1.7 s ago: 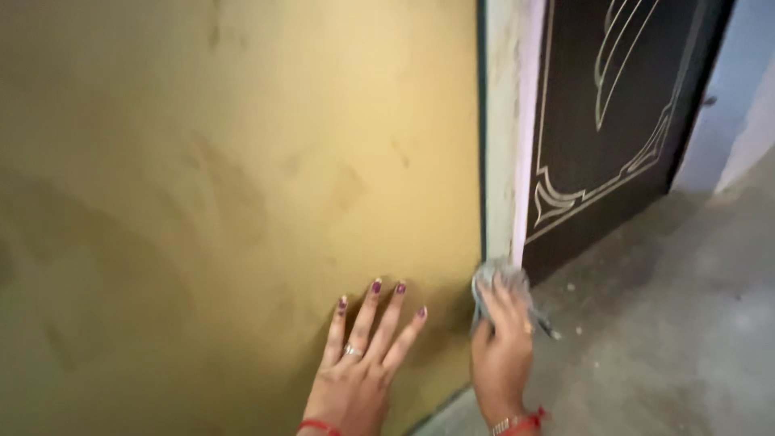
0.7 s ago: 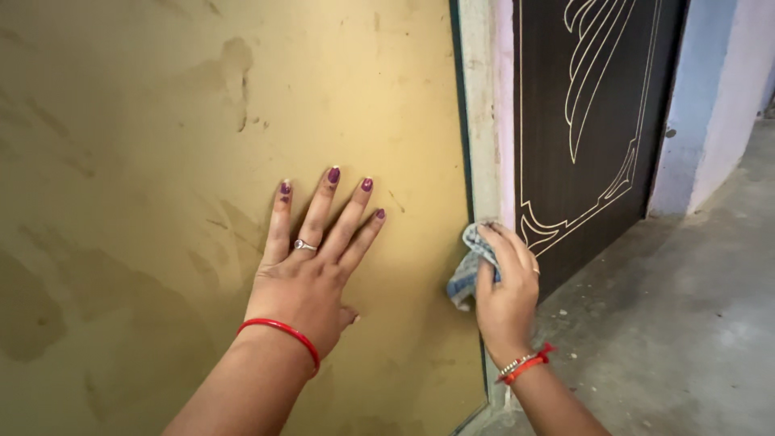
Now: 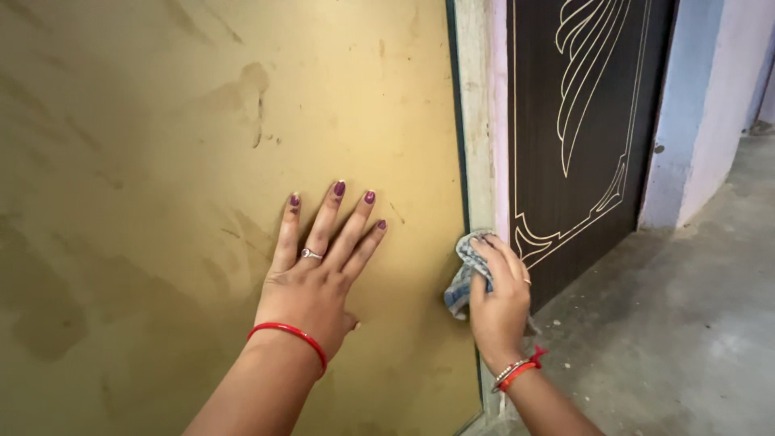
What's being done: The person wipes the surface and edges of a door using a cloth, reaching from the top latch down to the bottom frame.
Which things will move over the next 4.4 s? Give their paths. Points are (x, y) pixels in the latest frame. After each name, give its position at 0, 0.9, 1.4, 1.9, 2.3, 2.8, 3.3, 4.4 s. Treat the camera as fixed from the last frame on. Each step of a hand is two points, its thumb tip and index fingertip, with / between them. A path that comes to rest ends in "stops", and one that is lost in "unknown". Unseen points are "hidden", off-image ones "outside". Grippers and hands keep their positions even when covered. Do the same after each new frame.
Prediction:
blue and white checked cloth: (467, 274) (477, 266) (455, 200) (541, 85) outside outside outside (500, 66)
left hand: (353, 322)/(383, 220) (340, 334)/(376, 220) (108, 366)/(240, 187) (143, 314)/(256, 155) (233, 56)/outside (213, 18)/outside (206, 10)/outside (237, 41)/outside
right hand: (483, 267)/(478, 238) (486, 234)/(480, 209) (452, 100)/(442, 87) outside outside outside outside (445, 25)/outside

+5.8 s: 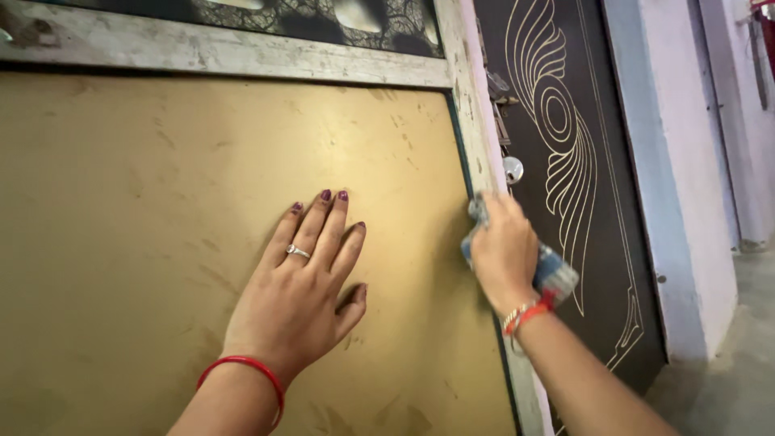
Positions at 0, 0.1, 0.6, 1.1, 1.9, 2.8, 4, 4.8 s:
blue and white checked cloth: (533, 257) (536, 254) (543, 308) (496, 305) (515, 360) outside outside outside
left hand: (362, 286)/(355, 217) (362, 286)/(358, 218) (367, 290)/(358, 230) (379, 326)/(384, 266) (409, 374)/(419, 317) (424, 405)/(436, 340) (429, 401)/(436, 339) outside
right hand: (487, 222)/(483, 194) (487, 220)/(485, 192) (496, 259)/(496, 229) (502, 279)/(510, 257) (510, 345)/(521, 320) (524, 428)/(536, 392) outside outside

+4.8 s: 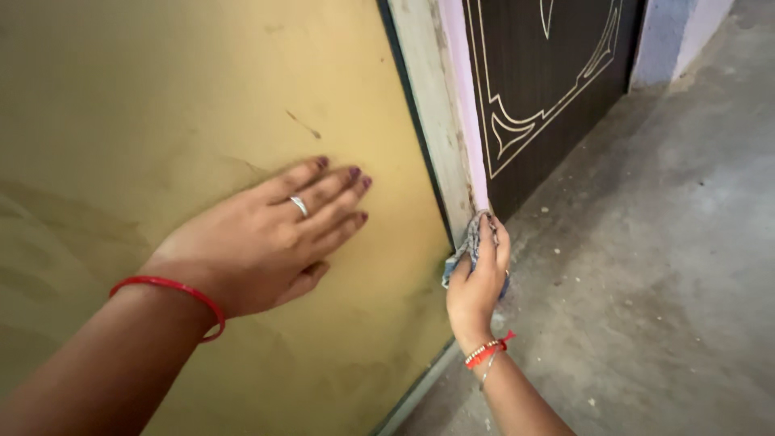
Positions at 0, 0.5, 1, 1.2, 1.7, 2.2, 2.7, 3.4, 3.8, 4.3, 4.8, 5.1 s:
blue and white checked cloth: (469, 249) (476, 253) (472, 254) (477, 282) (479, 262) (472, 331) (489, 292) (411, 245) (247, 141) hidden hidden hidden
left hand: (327, 261)/(361, 196) (333, 294)/(365, 238) (337, 293)/(370, 238) (335, 300)/(373, 242) (333, 298)/(372, 241) (334, 298)/(370, 242) (335, 296)/(369, 240) (342, 286)/(372, 239) (95, 261)/(143, 185) unknown
right hand: (471, 257)/(484, 217) (474, 262)/(485, 222) (471, 262)/(486, 222) (475, 284)/(495, 254) (472, 258)/(484, 226) (484, 297)/(494, 282) (478, 287)/(498, 263) (420, 243)/(419, 190) (267, 138)/(207, 4) unknown

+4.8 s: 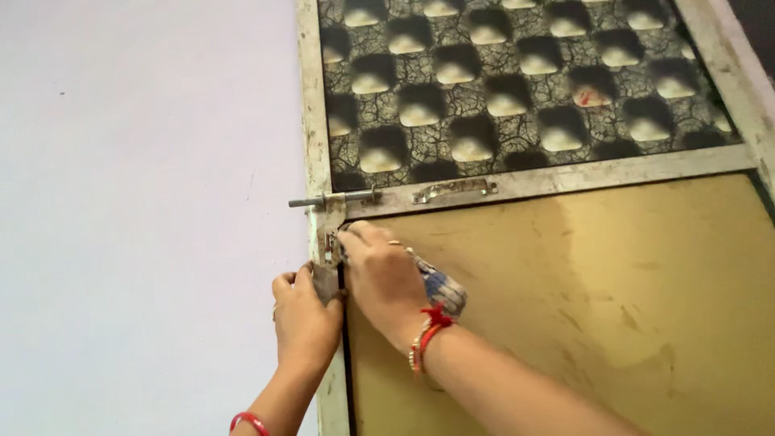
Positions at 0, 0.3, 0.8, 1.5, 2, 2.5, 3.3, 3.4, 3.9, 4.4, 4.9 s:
blue and white checked cloth: (430, 281) (461, 279) (463, 275) (426, 271) (441, 268) (447, 283) (498, 275) (500, 274) (499, 274) (479, 280) (538, 285)
left hand: (338, 295)/(307, 265) (342, 301)/(311, 269) (345, 300)/(308, 268) (345, 301)/(309, 272) (343, 301)/(310, 271) (341, 301)/(308, 271) (341, 302)/(308, 278) (341, 302)/(308, 279) (343, 305)/(308, 290) stops
right hand: (355, 258)/(342, 234) (388, 258)/(376, 241) (388, 256)/(373, 235) (359, 259)/(332, 236) (370, 263)/(352, 251) (373, 288)/(348, 279) (416, 267)/(400, 245) (417, 268)/(400, 244) (418, 267)/(401, 243) (399, 262)/(385, 234) (460, 244)/(452, 219)

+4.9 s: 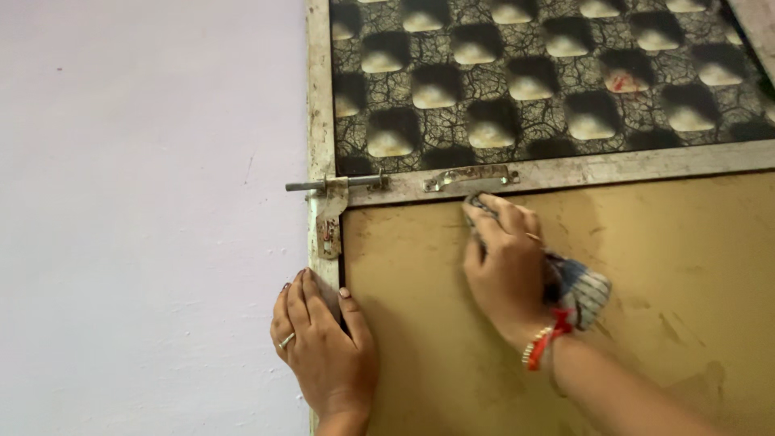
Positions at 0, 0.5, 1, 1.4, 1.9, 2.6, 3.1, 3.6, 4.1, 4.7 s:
blue and white checked cloth: (564, 281) (526, 259) (660, 289) (468, 262) (480, 298) (512, 291) (509, 302) (516, 279) (506, 293) (515, 283)
left hand: (343, 295)/(304, 276) (346, 296)/(306, 275) (351, 295)/(306, 274) (348, 304)/(306, 274) (335, 312)/(309, 276) (334, 316)/(308, 279) (341, 314)/(306, 277) (343, 313)/(308, 278) (340, 309)/(308, 274) (335, 315)/(309, 277)
right hand: (477, 232)/(469, 204) (434, 249)/(413, 227) (560, 236)/(554, 205) (381, 259)/(355, 218) (388, 316)/(370, 304) (415, 280)/(404, 261) (419, 283)/(399, 255) (422, 243)/(406, 220) (419, 256)/(406, 227) (417, 281)/(403, 264)

